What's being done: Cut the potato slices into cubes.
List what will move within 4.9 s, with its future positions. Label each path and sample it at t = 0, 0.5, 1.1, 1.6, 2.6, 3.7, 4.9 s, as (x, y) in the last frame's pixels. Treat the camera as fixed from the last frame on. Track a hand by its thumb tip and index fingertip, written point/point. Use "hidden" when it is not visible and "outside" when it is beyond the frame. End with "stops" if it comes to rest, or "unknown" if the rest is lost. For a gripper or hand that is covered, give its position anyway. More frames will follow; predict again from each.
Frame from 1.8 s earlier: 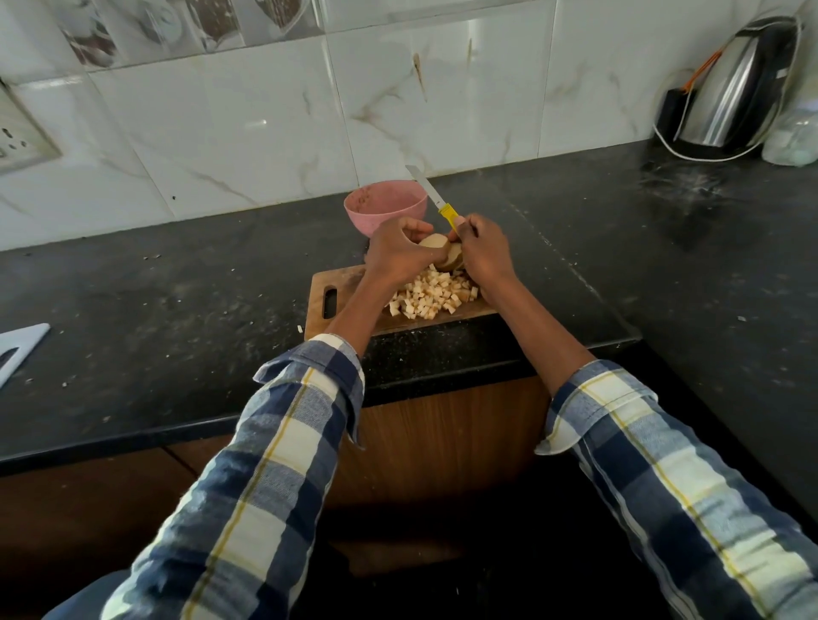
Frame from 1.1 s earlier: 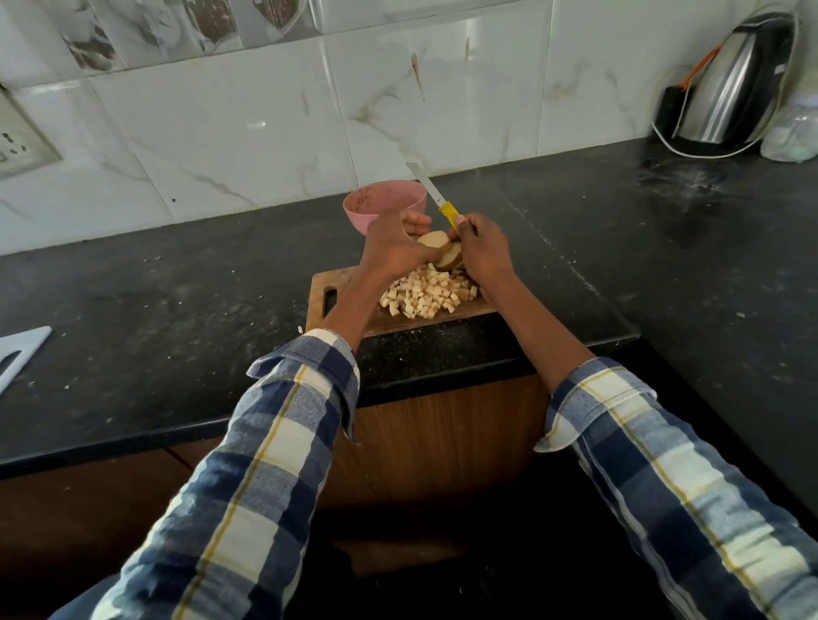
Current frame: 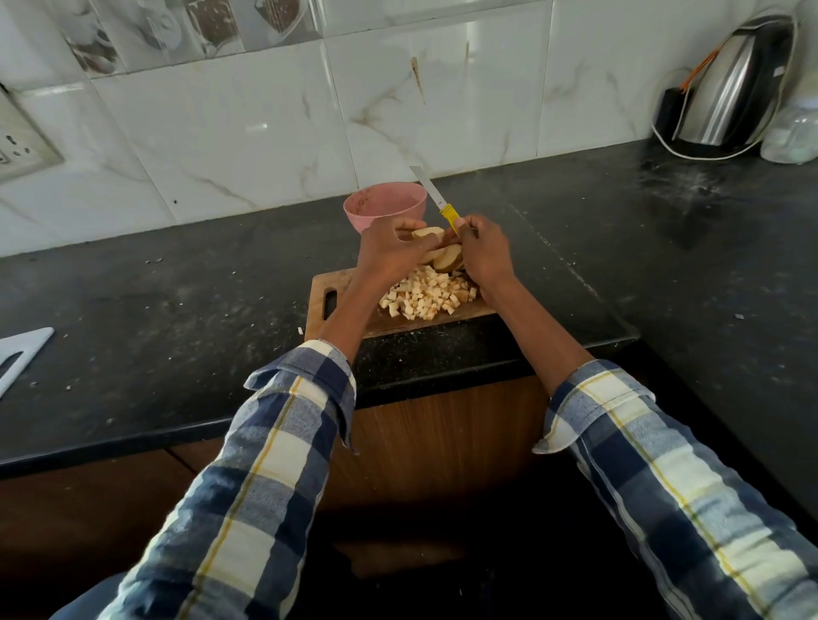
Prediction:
yellow-handled knife: (445, 208) (453, 203) (443, 203) (440, 205) (376, 289) (373, 295) (359, 290)
potato slice: (428, 234) (377, 250) (349, 289) (356, 303) stops
left hand: (439, 235)/(424, 226) (379, 258)/(380, 241) (368, 292)/(348, 279) (341, 287)/(352, 281) (362, 303)/(350, 287) (356, 304)/(345, 288) (352, 309)/(342, 293)
right hand: (461, 222)/(448, 235) (469, 218)/(455, 231) (460, 216)/(449, 228) (457, 218)/(453, 227) (375, 285)/(379, 269) (376, 292)/(391, 291) (359, 289)/(371, 291)

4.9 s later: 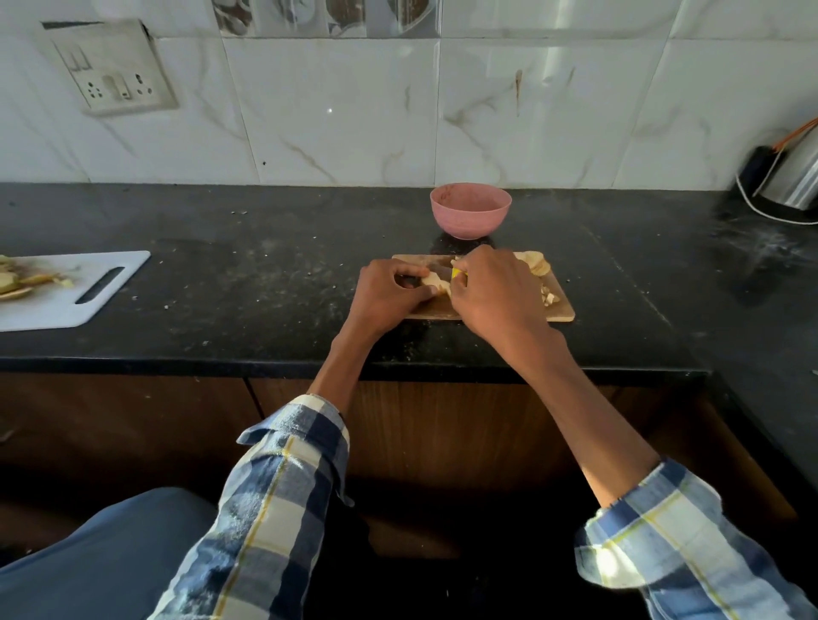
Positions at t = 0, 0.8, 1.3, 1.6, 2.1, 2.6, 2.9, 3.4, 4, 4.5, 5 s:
yellow-handled knife: (454, 272) (465, 289) (449, 275) (444, 276) (454, 302) (461, 304) (447, 276) (439, 296) (458, 313) (458, 256) (476, 261)
left hand: (432, 290)/(424, 274) (432, 291)/(426, 276) (433, 293)/(430, 282) (427, 295)/(429, 283) (430, 290)/(429, 282) (430, 290)/(429, 279) (426, 291)/(427, 285) (426, 290)/(429, 288) (429, 291)/(430, 286) (371, 276)/(383, 265) (378, 289)/(392, 279)
right hand: (455, 271)/(464, 276) (466, 284)/(469, 277) (446, 277)/(458, 274) (439, 283)/(452, 273) (455, 302)/(466, 302) (462, 300)/(463, 301) (444, 279)/(454, 277) (438, 302)/(448, 293) (461, 312)/(464, 298) (470, 272)/(468, 251) (489, 270)/(482, 262)

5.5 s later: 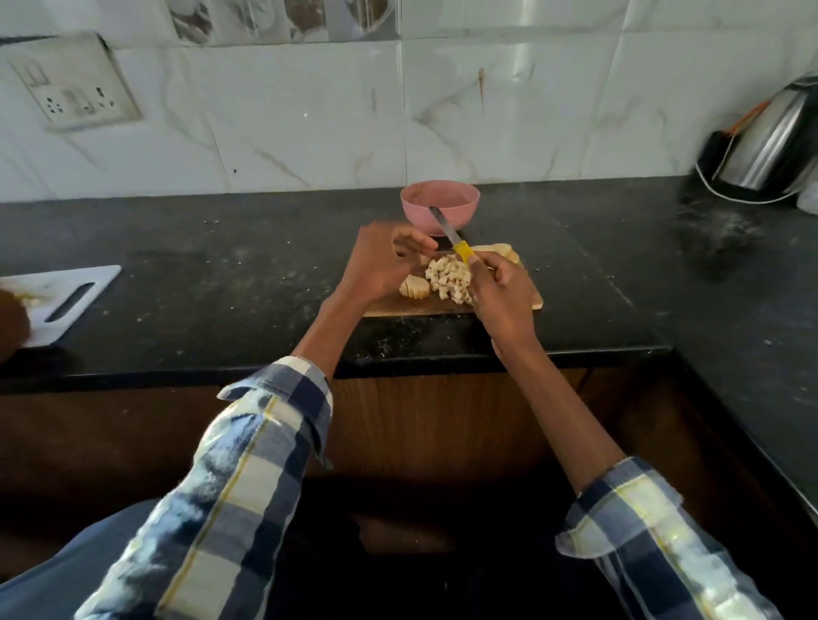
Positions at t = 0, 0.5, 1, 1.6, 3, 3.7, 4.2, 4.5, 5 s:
yellow-handled knife: (460, 247) (464, 247) (457, 252) (421, 276) (435, 278) (422, 277) (443, 297) (428, 279) (420, 280)
potato slice: (414, 288) (414, 286) (415, 289) (405, 289) (407, 274) (404, 275) (407, 276) (408, 277) (401, 276)
left hand: (417, 263)/(427, 251) (410, 299)/(429, 280) (417, 296)/(418, 281) (396, 298)/(413, 273) (409, 281)/(410, 264) (408, 278)/(404, 273) (415, 278)/(408, 267) (408, 281)/(407, 268) (407, 281)/(408, 271)
right hand: (476, 259)/(464, 262) (477, 260)/(469, 257) (469, 260)/(461, 259) (430, 278)/(431, 286) (435, 282)/(439, 272) (426, 292)/(427, 277) (440, 306)/(445, 289) (425, 285)/(429, 274) (424, 300)/(429, 291)

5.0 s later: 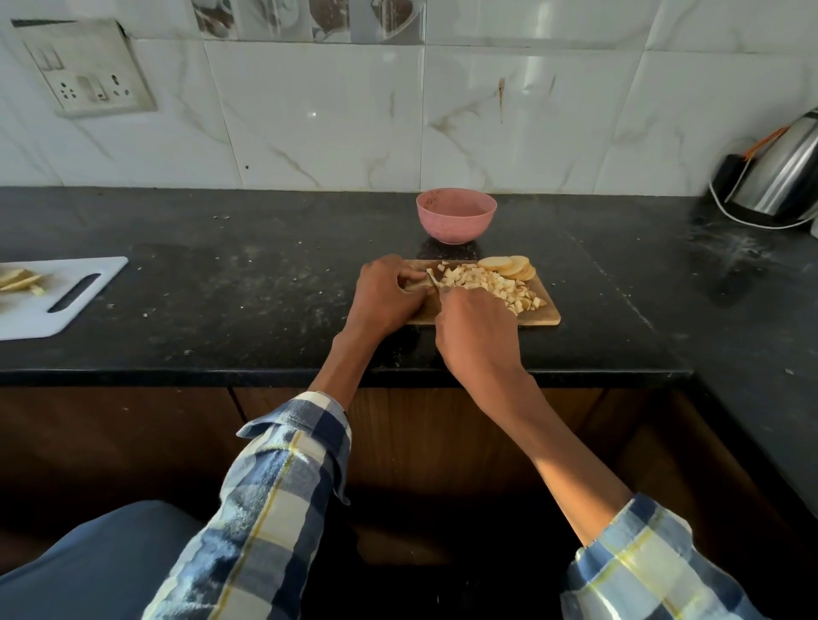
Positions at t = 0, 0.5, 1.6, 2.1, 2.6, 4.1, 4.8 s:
yellow-handled knife: (438, 289) (454, 292) (441, 295) (446, 308) (438, 295) (453, 301) (430, 288)
right hand: (442, 310)/(447, 301) (450, 299)/(456, 284) (442, 312)/(445, 300) (446, 325)/(450, 296) (443, 314)/(446, 296) (458, 300)/(468, 291) (428, 288)/(437, 290)

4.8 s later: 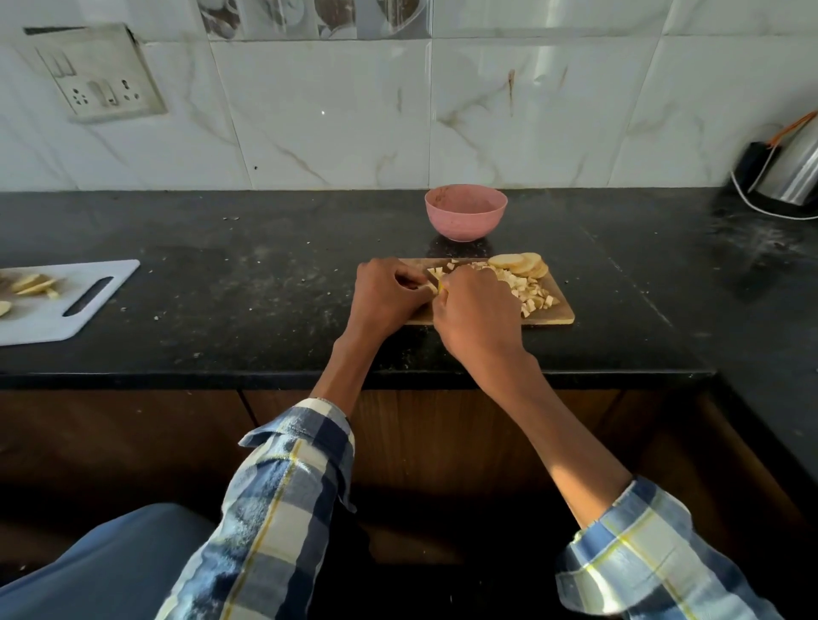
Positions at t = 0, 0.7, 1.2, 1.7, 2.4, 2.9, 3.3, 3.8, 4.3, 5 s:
yellow-handled knife: (440, 288) (453, 280) (444, 293) (442, 285) (453, 301) (550, 205) (520, 219) (521, 218) (536, 211) (512, 200)
potato slice: (505, 260) (505, 260) (505, 260) (505, 260) (505, 260) (505, 260) (505, 260) (515, 256) (508, 242) (441, 282)
left hand: (426, 291)/(434, 284) (421, 291)/(424, 282) (419, 291)/(425, 287) (421, 289)/(424, 283) (418, 285)/(425, 282) (450, 234)/(457, 259) (484, 237)/(491, 260) (519, 259)/(513, 249) (510, 244)/(501, 232) (416, 278)/(440, 262)
right hand: (438, 288)/(447, 289) (454, 281)/(464, 279) (443, 298)/(455, 284) (438, 282)/(449, 283) (458, 300)/(462, 298) (560, 229)/(541, 240) (535, 239)/(524, 248) (538, 240)/(527, 252) (546, 233)/(534, 246) (527, 223)/(510, 234)

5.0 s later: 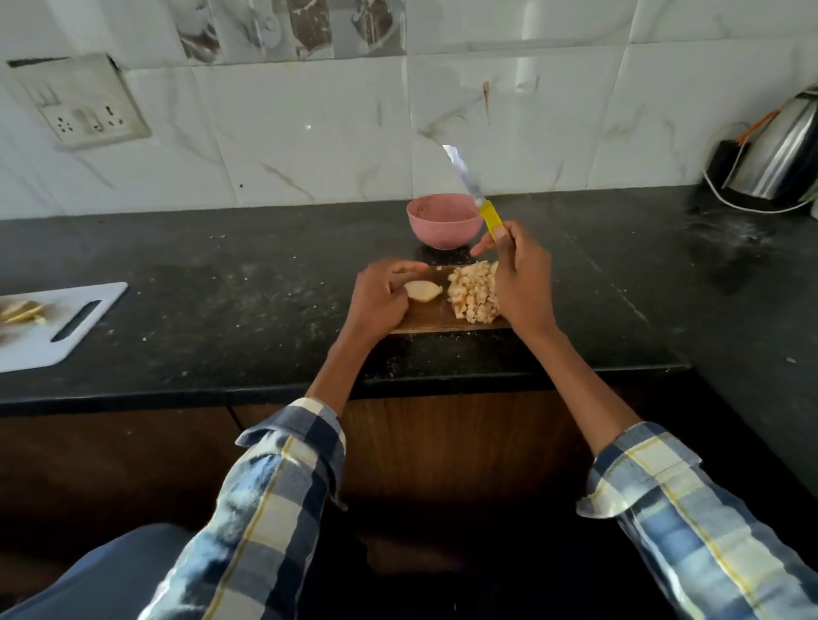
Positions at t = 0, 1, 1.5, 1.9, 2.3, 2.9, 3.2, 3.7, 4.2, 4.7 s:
yellow-handled knife: (486, 208) (443, 288) (453, 301) (438, 282) (440, 295) (427, 281) (447, 303) (423, 278) (445, 304) (422, 284)
left hand: (399, 287)/(421, 270) (418, 297)/(411, 282) (418, 296)/(414, 280) (418, 300)/(409, 281) (416, 300)/(409, 282) (414, 300)/(406, 284) (413, 301)/(407, 285) (410, 299)/(407, 288) stops
right hand: (501, 229)/(487, 241) (443, 283)/(451, 281) (455, 298)/(460, 291) (438, 282)/(447, 279) (441, 297)/(450, 296) (426, 290)/(434, 290) (445, 304)/(449, 293) (427, 281)/(434, 291) (446, 299)/(448, 296) (423, 289)/(431, 286)

